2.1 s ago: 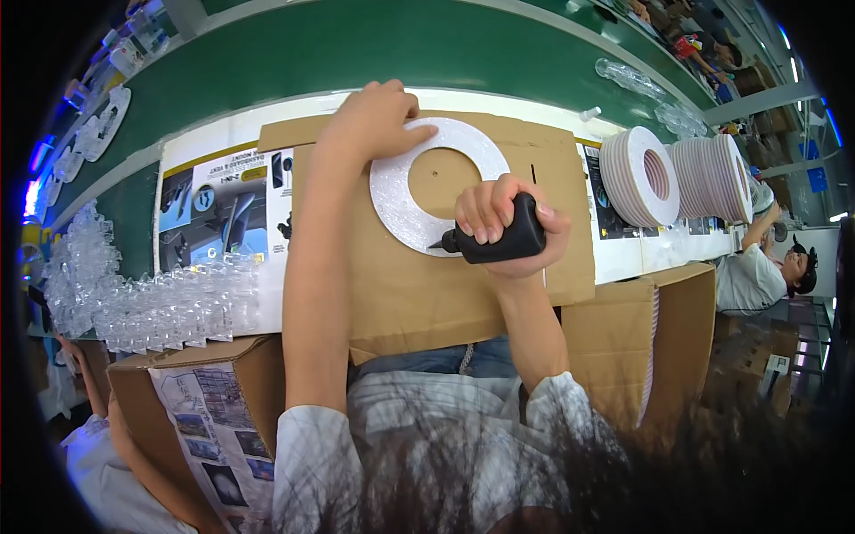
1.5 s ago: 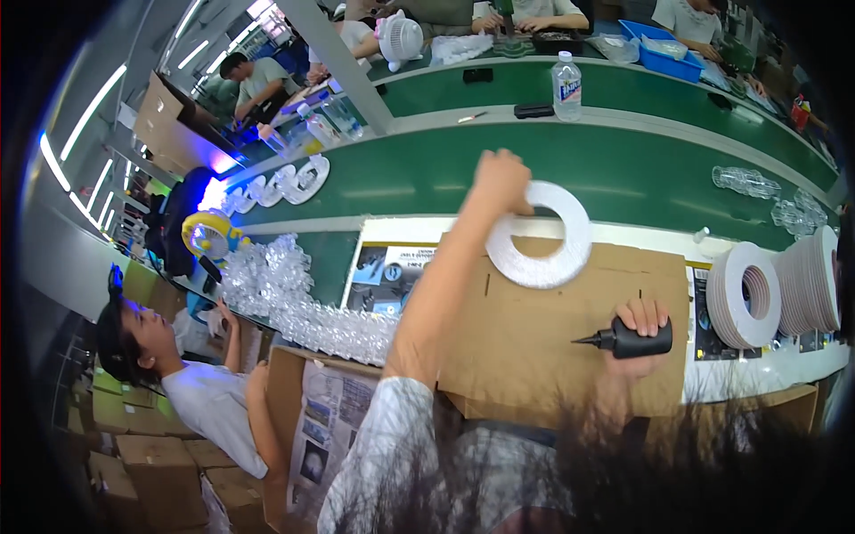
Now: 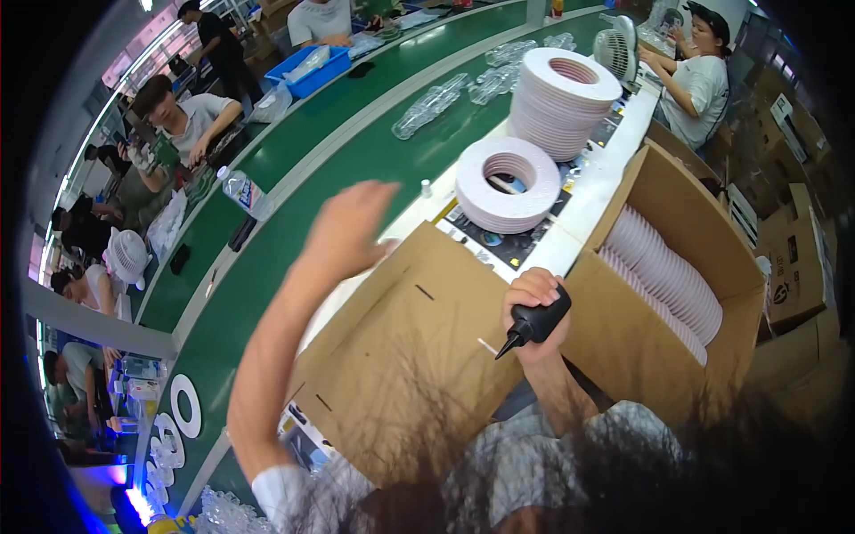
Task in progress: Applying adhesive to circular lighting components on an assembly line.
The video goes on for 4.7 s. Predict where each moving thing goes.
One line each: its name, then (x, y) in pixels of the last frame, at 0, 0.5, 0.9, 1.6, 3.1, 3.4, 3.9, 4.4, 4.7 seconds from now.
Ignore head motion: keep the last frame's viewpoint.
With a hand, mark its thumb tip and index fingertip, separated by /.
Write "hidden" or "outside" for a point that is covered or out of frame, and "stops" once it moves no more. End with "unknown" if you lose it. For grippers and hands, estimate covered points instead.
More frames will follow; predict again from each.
black glue bottle: (537, 318) (620, 306) (592, 305) (425, 243) (319, 282) (297, 269) (264, 291) (269, 292) (271, 293)
short stack of white rings: (508, 180) (497, 176) (416, 210) (359, 337) stops
left hand: (380, 244)/(386, 189) (488, 226)/(527, 172) (420, 280)/(458, 201) (361, 355)/(332, 299) (313, 284)/(318, 275) (289, 274)/(274, 242) (257, 277)/(239, 248) (267, 255)/(258, 273) (251, 264)/(253, 284)
right hand: (559, 278)/(558, 290) (643, 278)/(639, 287) (614, 271)/(613, 281) (447, 200)/(440, 214) (312, 245)/(312, 266) (300, 231)/(285, 250) (277, 297)/(255, 262) (281, 309)/(277, 288) (281, 309)/(273, 290)

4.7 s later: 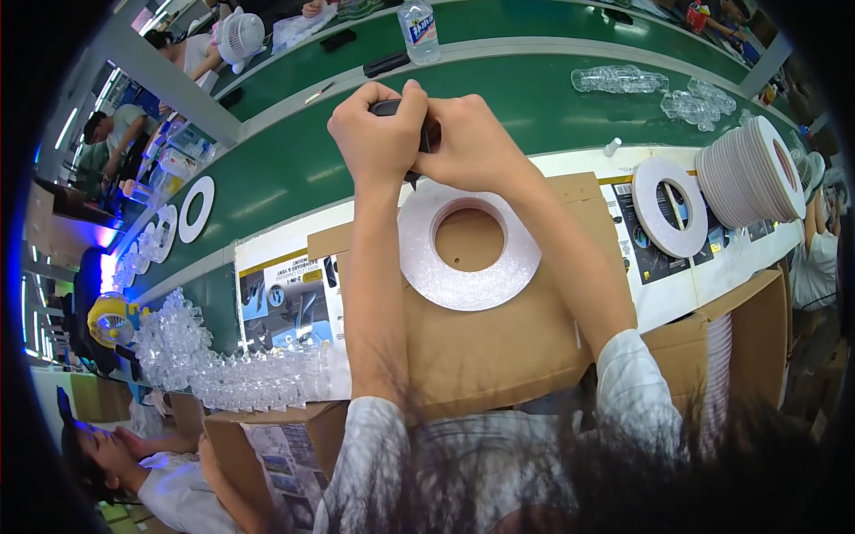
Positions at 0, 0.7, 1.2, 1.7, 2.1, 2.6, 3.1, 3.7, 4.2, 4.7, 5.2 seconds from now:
black glue bottle: (412, 131) (407, 139) (396, 150) (400, 153) (400, 149) (400, 157) (399, 167) (403, 187) (402, 189) (391, 192) (384, 211)
left hand: (415, 85)/(398, 108) (410, 90)/(399, 114) (404, 104)/(400, 130) (406, 107)/(401, 132) (411, 103)/(409, 108) (401, 149)/(402, 122) (401, 157)/(399, 141) (399, 184)/(398, 160) (402, 184)/(401, 165) (393, 189)/(383, 161) (383, 205)/(374, 178)
right hand: (410, 154)/(415, 130) (403, 166)/(411, 148) (385, 172)/(393, 156) (388, 175)/(391, 159) (386, 178)/(396, 164) (398, 180)/(407, 169) (401, 186)/(415, 181) (407, 211)/(412, 202) (407, 216)/(420, 211) (400, 224)/(400, 210) (386, 234)/(405, 230)

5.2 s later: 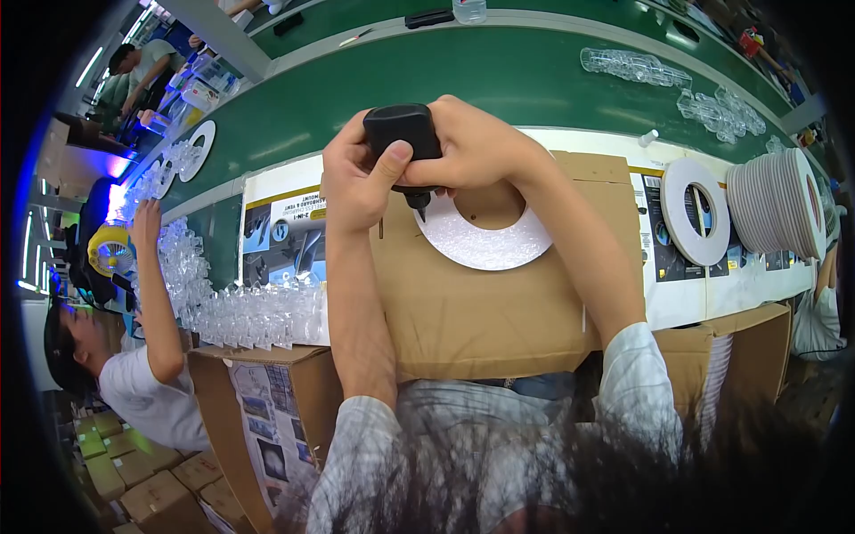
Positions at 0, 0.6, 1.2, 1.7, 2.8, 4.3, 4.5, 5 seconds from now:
black glue bottle: (406, 151) (408, 153) (446, 167) (451, 168) (484, 172) (528, 177) (533, 179) (520, 200)
left hand: (406, 143)/(400, 116) (406, 147)/(403, 118) (449, 180)/(452, 143) (455, 183)/(458, 144) (493, 193)/(494, 148) (542, 192)/(540, 153) (542, 192)/(540, 156) (530, 213)/(529, 173)
right hand: (404, 175)/(425, 175) (405, 181)/(410, 169) (435, 195)/(435, 179) (445, 195)/(446, 180) (477, 204)/(482, 182) (521, 210)/(519, 182) (520, 211)/(520, 182) (511, 226)/(515, 201)

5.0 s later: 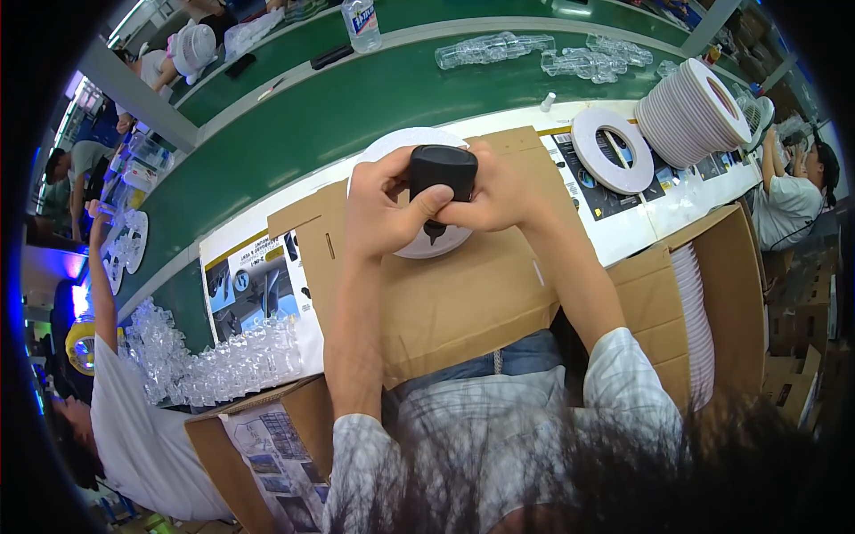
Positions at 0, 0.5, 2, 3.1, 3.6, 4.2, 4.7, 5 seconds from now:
black glue bottle: (441, 180) (444, 181) (533, 173) hidden hidden hidden (465, 120) (417, 98)
flat white ring: (415, 191) (415, 191) (415, 191) (189, 217) (192, 200) (145, 226) stops
left hand: (451, 187)/(441, 156) (452, 191)/(445, 160) (434, 157)/(419, 108) (178, 215)/(165, 212) (219, 196)/(200, 200) (222, 156)/(204, 156) (355, 89)/(357, 82) (430, 80)/(427, 67)
right hand: (440, 205)/(438, 185) (442, 213)/(426, 187) (509, 181)/(502, 167) (614, 235)/(590, 228) (596, 208)/(570, 202) (609, 191)/(579, 184) (455, 106)/(455, 119) (398, 113)/(403, 108)

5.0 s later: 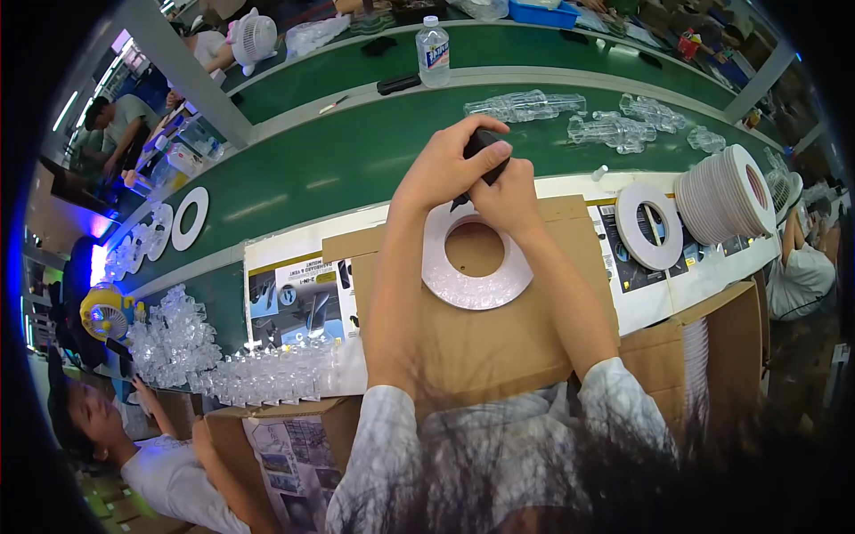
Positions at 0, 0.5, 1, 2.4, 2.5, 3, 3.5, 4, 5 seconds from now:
black glue bottle: (484, 159) (477, 164) (474, 154) (443, 158) (432, 167) (423, 181) (428, 178) (425, 187) (419, 211)
left hand: (501, 147)/(497, 128) (495, 165)/(495, 143) (492, 154)/(489, 137) (438, 120)/(433, 135) (432, 126)/(425, 140) (414, 143)/(410, 159) (416, 135)/(413, 157) (411, 147)/(409, 165) (399, 173)/(400, 190)
right hand: (464, 170)/(468, 164) (464, 175)/(466, 164) (459, 171)/(464, 165) (429, 187)/(445, 184) (423, 193)/(439, 191) (411, 208)/(422, 205) (415, 207)/(427, 201) (421, 214)/(433, 205) (424, 238)/(437, 229)

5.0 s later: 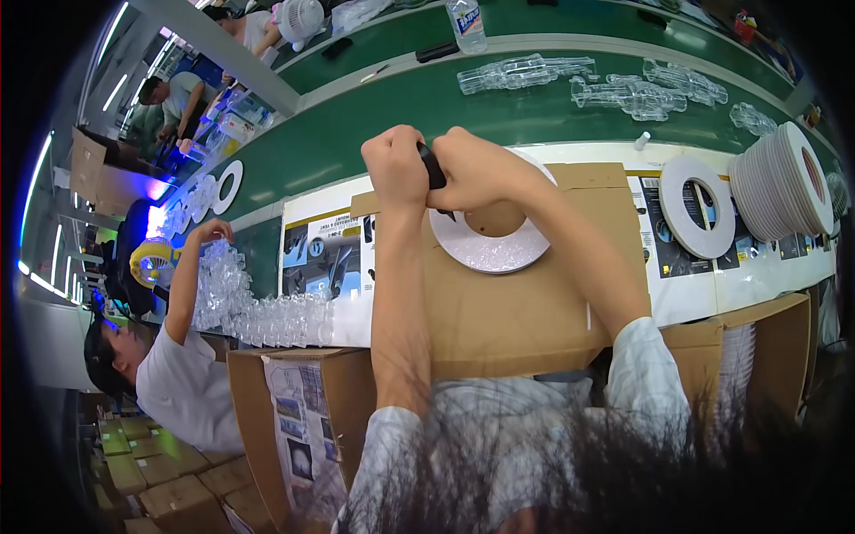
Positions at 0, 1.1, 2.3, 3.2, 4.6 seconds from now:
black glue bottle: (432, 170) (419, 184) (439, 157) (478, 225) hidden
left hand: (408, 132)/(413, 149) (396, 146)/(400, 165) (431, 109)/(430, 129) (538, 185)/(522, 179) (562, 199)/(545, 193)
right hand: (436, 197)/(452, 189) (420, 212)/(437, 209) (436, 195)/(454, 195) (482, 214)/(489, 200) (501, 225)/(521, 195)

